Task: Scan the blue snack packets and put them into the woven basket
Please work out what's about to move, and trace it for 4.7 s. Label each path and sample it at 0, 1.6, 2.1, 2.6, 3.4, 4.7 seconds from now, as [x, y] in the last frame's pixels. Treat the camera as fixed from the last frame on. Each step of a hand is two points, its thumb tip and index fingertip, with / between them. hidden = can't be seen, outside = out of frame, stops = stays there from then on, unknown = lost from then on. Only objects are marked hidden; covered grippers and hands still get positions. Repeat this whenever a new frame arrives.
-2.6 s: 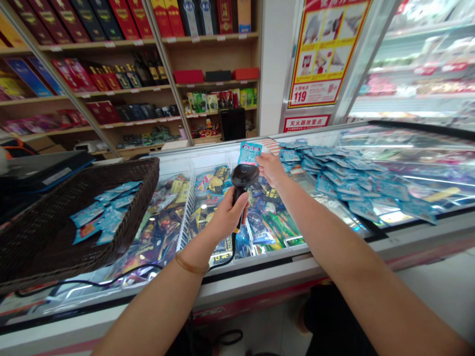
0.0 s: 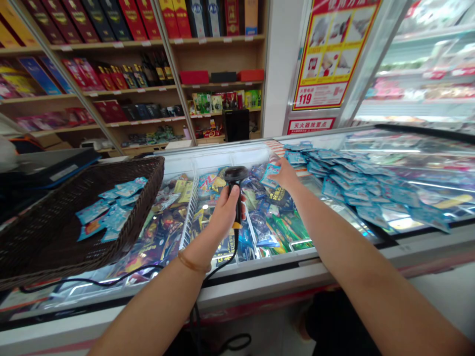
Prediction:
black handheld barcode scanner: [236, 182] [257, 188] [196, 164] [127, 168] [222, 176] [235, 181]
blue snack packet: [272, 174] [262, 158] [222, 166] hidden hidden hidden
left hand: [241, 184]/[240, 194] [262, 198]/[258, 208] [203, 160]/[206, 175] [130, 157]/[148, 171] [230, 175]/[227, 184] [242, 183]/[238, 195]
right hand: [267, 177]/[273, 166] [261, 154]/[262, 157] [219, 162]/[225, 163] [159, 167]/[162, 166] [284, 171]/[285, 167] unknown

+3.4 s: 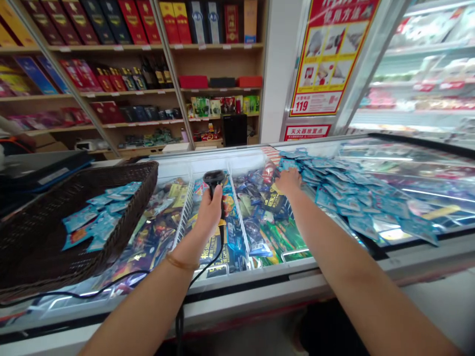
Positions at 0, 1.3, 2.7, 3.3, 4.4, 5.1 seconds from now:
black handheld barcode scanner: [215, 184] [227, 190] [236, 189] [61, 178] [211, 180] [214, 187]
blue snack packet: hidden hidden [251, 165] [146, 175] hidden hidden
left hand: [223, 183]/[221, 192] [233, 193]/[231, 203] [240, 196]/[236, 204] [68, 163]/[83, 180] [214, 176]/[216, 186] [220, 183]/[220, 193]

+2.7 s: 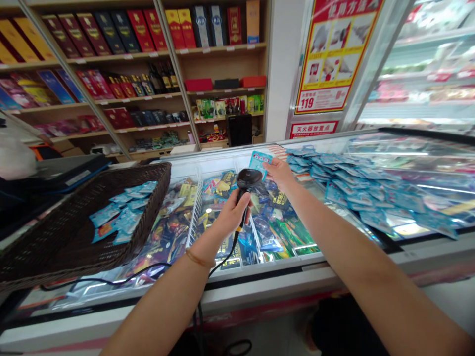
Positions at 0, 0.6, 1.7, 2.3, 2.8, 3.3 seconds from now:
black handheld barcode scanner: [248, 185] [95, 177] [223, 178] [227, 184] [239, 184] [258, 184]
blue snack packet: [260, 163] [163, 175] hidden hidden hidden hidden
blue snack packet: hidden hidden hidden hidden [271, 185] [274, 161]
left hand: [253, 191]/[249, 200] [101, 164]/[112, 179] [226, 174]/[228, 184] [232, 180]/[232, 191] [244, 183]/[243, 192] [263, 193]/[260, 201]
right hand: [259, 164]/[261, 164] [164, 171]/[170, 170] [281, 175]/[281, 170] [272, 176]/[280, 175] [268, 190]/[274, 177] [273, 163]/[272, 162]

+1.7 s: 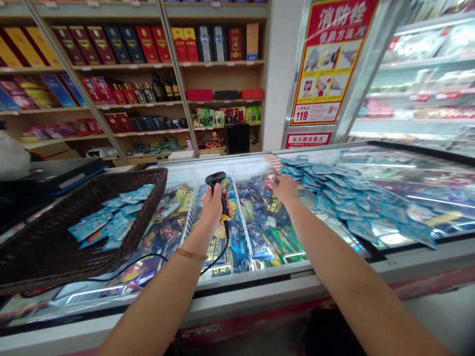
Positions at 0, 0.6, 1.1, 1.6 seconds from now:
black handheld barcode scanner: [217, 184] [220, 190] [231, 191] [249, 191]
blue snack packet: hidden hidden [264, 191] [266, 169]
left hand: [220, 180]/[221, 190] [225, 186]/[225, 196] [236, 190]/[235, 198] [253, 200]/[251, 207]
right hand: [274, 183]/[274, 177] [265, 183]/[273, 182] [262, 196]/[267, 184] [265, 170]/[265, 170]

